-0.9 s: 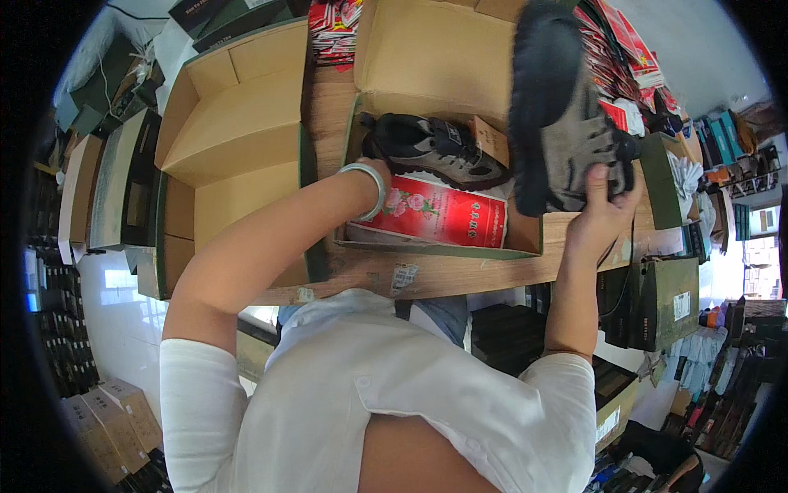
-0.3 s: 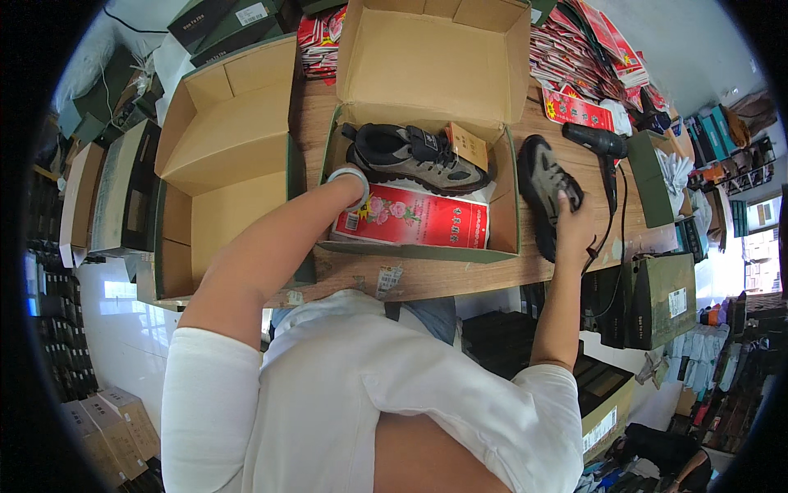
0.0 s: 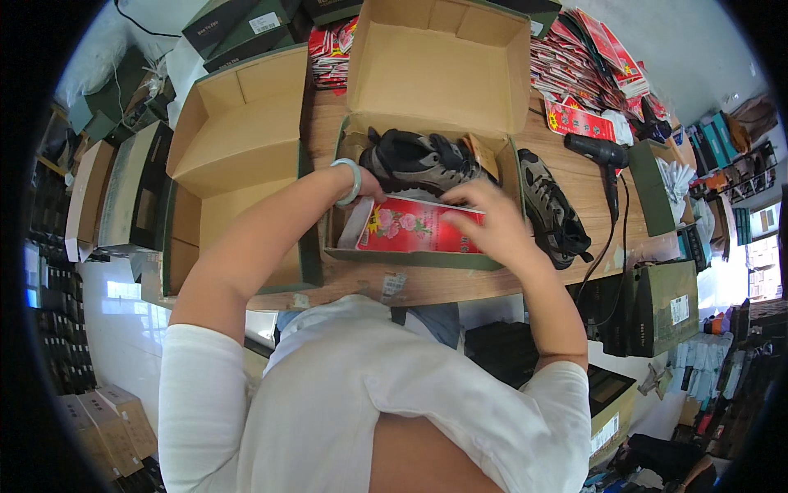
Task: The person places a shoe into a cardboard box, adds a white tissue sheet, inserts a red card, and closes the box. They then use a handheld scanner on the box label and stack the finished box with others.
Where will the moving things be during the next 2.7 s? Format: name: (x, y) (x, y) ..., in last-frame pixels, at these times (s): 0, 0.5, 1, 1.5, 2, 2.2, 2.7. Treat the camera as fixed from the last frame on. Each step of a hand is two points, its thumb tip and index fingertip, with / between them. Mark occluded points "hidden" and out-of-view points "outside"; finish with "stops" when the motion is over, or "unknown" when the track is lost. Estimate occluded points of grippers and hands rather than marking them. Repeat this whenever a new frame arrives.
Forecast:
white tissue sheet: (353, 226) (381, 186) (226, 78) (319, 106) (354, 148) (314, 137) (242, 148)
red flower-printed card: (419, 228) (428, 194) (374, 247) stops
left hand: (382, 199)/(376, 204) (384, 92)/(399, 125) (140, 93)/(163, 75) (212, 130)/(221, 127) (266, 123)/(299, 122) (221, 125)/(255, 112) (184, 186)/(185, 185)
right hand: (454, 216)/(458, 197) (417, 201)/(434, 143) (351, 182)/(380, 114) (378, 148)/(379, 144) (484, 19)/(476, 11) outside (312, 60)/(318, 57)

